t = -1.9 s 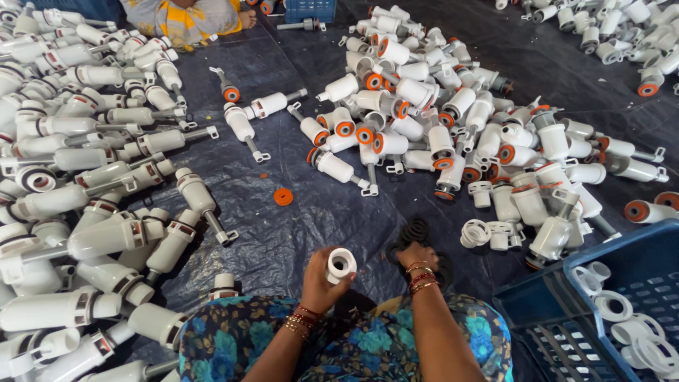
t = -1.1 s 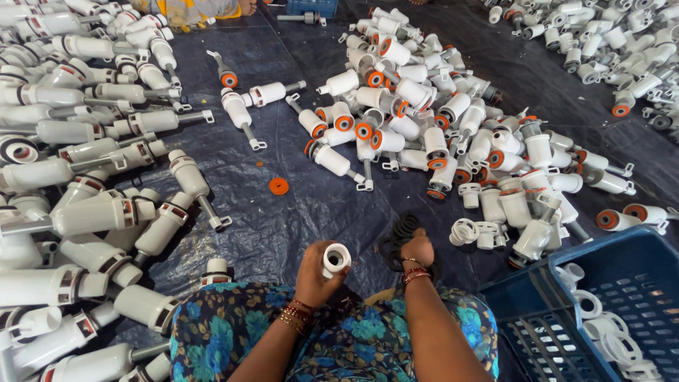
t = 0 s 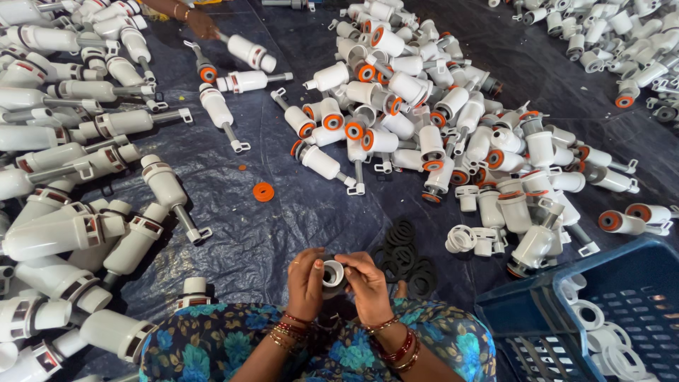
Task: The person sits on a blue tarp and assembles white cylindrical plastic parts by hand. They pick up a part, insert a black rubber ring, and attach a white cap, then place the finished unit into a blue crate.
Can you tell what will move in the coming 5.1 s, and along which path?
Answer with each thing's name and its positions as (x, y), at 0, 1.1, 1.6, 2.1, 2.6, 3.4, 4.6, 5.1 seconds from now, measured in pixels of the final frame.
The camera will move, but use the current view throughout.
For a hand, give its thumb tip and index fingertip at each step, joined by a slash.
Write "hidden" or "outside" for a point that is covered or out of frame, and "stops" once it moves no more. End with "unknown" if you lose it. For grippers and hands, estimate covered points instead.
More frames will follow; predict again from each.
black rubber ring: (335, 272) (323, 281) (329, 282) (322, 285) hidden hidden hidden hidden
white valve body with orange seal: (321, 162) (321, 162) (321, 162) (321, 162) (321, 162) (297, 168) (323, 240) (317, 241)
left hand: (318, 261)/(323, 255) (324, 282)/(321, 249) (324, 282)/(325, 251) (333, 288)/(323, 247) (237, 254)/(197, 249) (308, 250)/(297, 236) (303, 268)/(283, 256) (299, 267)/(278, 256)
right hand: (348, 268)/(338, 259) (327, 291)/(324, 255) (336, 288)/(332, 255) (340, 287)/(324, 250) (365, 232)/(371, 216) (330, 211)/(338, 206) (678, 362)/outside (502, 269)/(512, 252)

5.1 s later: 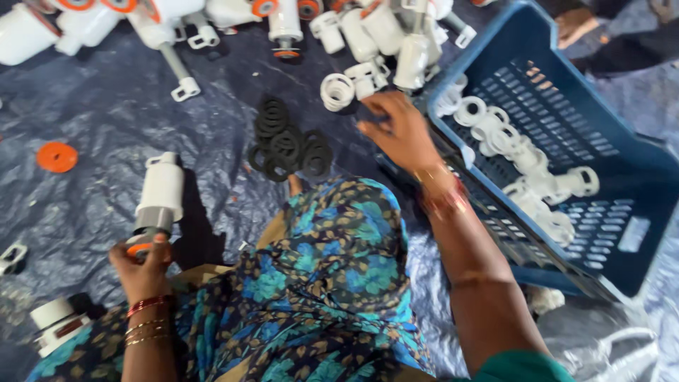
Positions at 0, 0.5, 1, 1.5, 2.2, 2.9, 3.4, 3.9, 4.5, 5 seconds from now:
white valve body with orange seal: (160, 196) (147, 207) (118, 229) (111, 225) (106, 229) (115, 224) (119, 218) (118, 229) (118, 233) (125, 222)
white slotted threaded cap: (337, 91) (337, 100) (202, 222) (201, 232) (199, 232) (204, 230) (204, 216) (210, 240) (209, 252) (206, 234)
left hand: (158, 236)/(126, 236) (170, 237)/(156, 225) (164, 230)/(175, 219) (162, 237)/(167, 219) (149, 240)/(161, 221) (170, 236)/(173, 219) (162, 236)/(164, 222) (178, 243)/(167, 231) (179, 253)/(172, 238) (171, 242)/(161, 232)
right hand: (367, 131)/(372, 106) (333, 98)/(335, 83) (192, 220)/(182, 212) (197, 223)/(198, 212) (191, 233)/(187, 218) (190, 233)/(189, 219) (196, 222)/(193, 210) (181, 242)/(181, 223) (175, 258)/(180, 235) (188, 238)/(187, 222)

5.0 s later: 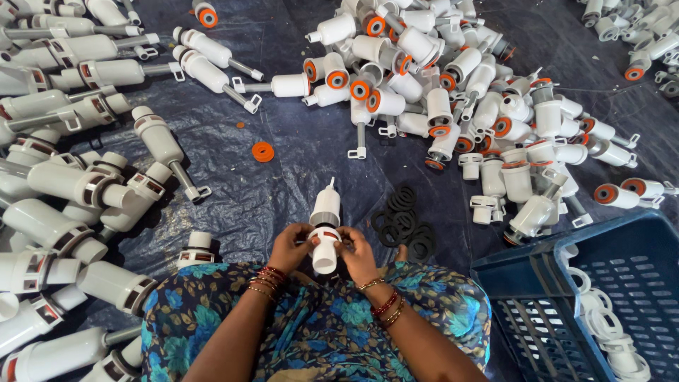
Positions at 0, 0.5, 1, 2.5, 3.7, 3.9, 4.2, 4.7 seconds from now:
white valve body with orange seal: (327, 207) (321, 211) (318, 209) (319, 208) (316, 212) (320, 222) (344, 214) (335, 227)
white slotted threaded cap: (325, 249) (320, 243) (317, 239) (314, 240) (311, 239) (300, 234) (280, 221) (292, 211)
left hand: (319, 239)/(313, 229) (324, 260)/(310, 227) (324, 255)/(306, 223) (325, 252)/(305, 224) (322, 253)/(305, 220) (295, 244)/(295, 215) (242, 207)/(291, 200) (306, 212)/(304, 205)
right hand: (332, 243)/(334, 232) (334, 241)/(336, 230) (331, 245)/(331, 234) (327, 247)/(328, 236) (323, 247)/(325, 235) (328, 259)/(339, 216) (352, 235)/(354, 187) (342, 245)/(345, 214)

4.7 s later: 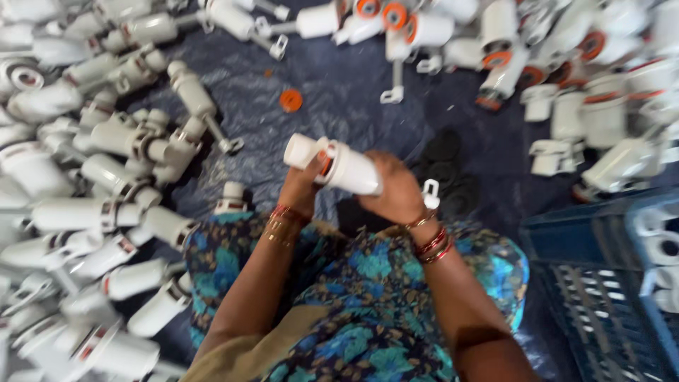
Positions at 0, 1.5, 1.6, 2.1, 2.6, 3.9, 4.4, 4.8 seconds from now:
white valve body with orange seal: (353, 172) (360, 185) (360, 186) (361, 199) (358, 188) (355, 192) (350, 207) (359, 192)
white slotted threaded cap: (309, 155) (333, 167) (333, 167) (333, 178) (328, 170) (327, 173) (325, 187) (327, 172)
left hand: (321, 156)/(325, 148) (356, 172)/(349, 148) (358, 176)/(355, 153) (354, 189)/(352, 172) (343, 170)/(332, 155) (347, 174)/(334, 156) (344, 192)/(336, 175) (346, 170)/(333, 159)
right hand: (360, 192)/(362, 159) (343, 199)/(362, 159) (345, 202)/(361, 162) (344, 224)/(354, 171) (344, 204)/(361, 165) (339, 209)/(355, 169) (338, 237)/(343, 178) (344, 216)/(354, 168)

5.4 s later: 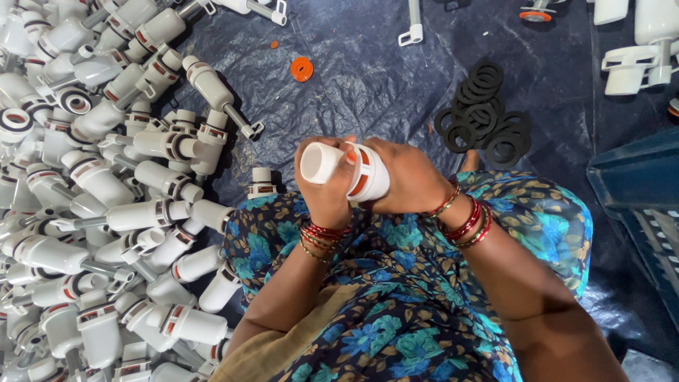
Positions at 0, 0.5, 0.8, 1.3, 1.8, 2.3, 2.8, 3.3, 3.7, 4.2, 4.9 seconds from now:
white valve body with orange seal: (371, 175) (370, 176) (378, 166) (377, 205) (375, 157) (372, 180) (368, 175) (370, 167) (377, 201) (354, 153) (338, 156)
white slotted threaded cap: (331, 166) (334, 164) (343, 155) (342, 188) (342, 148) (340, 160) (327, 159) (333, 163) (335, 198) (349, 146) (335, 147)
left hand: (351, 152)/(331, 144) (357, 163)/(340, 149) (365, 170)/(342, 139) (376, 200)/(371, 170) (355, 143)/(334, 122) (371, 170)/(359, 148) (349, 167)/(334, 140) (355, 162)/(343, 143) (363, 213)/(351, 190) (375, 151)/(354, 133) (326, 152)/(338, 123)
right hand: (366, 205)/(357, 151) (356, 205)/(357, 158) (363, 203)/(364, 151) (371, 236)/(347, 183) (352, 183)/(362, 129) (359, 206)/(359, 146) (357, 208)/(357, 141) (345, 186)/(366, 137) (360, 230)/(355, 175) (452, 111)/(467, 97) (387, 125)/(381, 111)

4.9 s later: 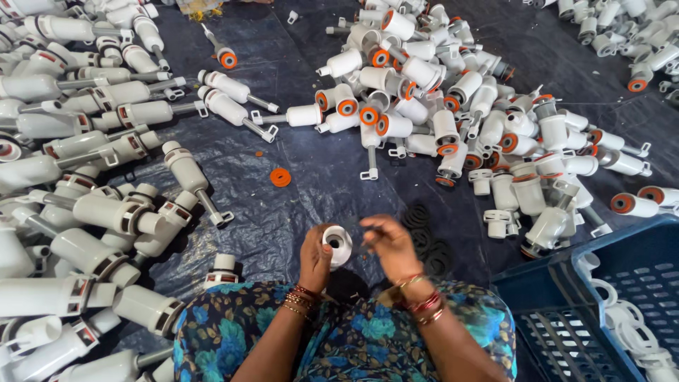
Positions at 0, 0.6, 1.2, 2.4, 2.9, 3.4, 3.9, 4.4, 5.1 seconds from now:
white slotted threaded cap: (335, 245) (345, 238) (340, 232) hidden hidden hidden hidden hidden hidden
black rubber ring: (370, 238) (342, 241) (340, 246) hidden hidden hidden hidden hidden hidden
white valve body with orange seal: (370, 135) (370, 135) (370, 135) (364, 133) (357, 134) (347, 180) (363, 256) (342, 231) (364, 216)
left hand: (334, 247)/(334, 228) (340, 246)/(337, 224) (333, 244)/(327, 223) (328, 243)/(322, 233) (328, 240)/(323, 233) (323, 235)/(314, 227) (343, 269)/(334, 234) (316, 255)/(303, 245) (331, 247)/(322, 236)
right hand: (368, 235)/(365, 225) (353, 245)/(346, 220) (350, 246)/(343, 222) (356, 183)/(368, 179) (347, 188)/(352, 169) (378, 216)/(381, 212) (404, 262)/(401, 247) (550, 285)/(562, 267) (618, 303)/(620, 290)

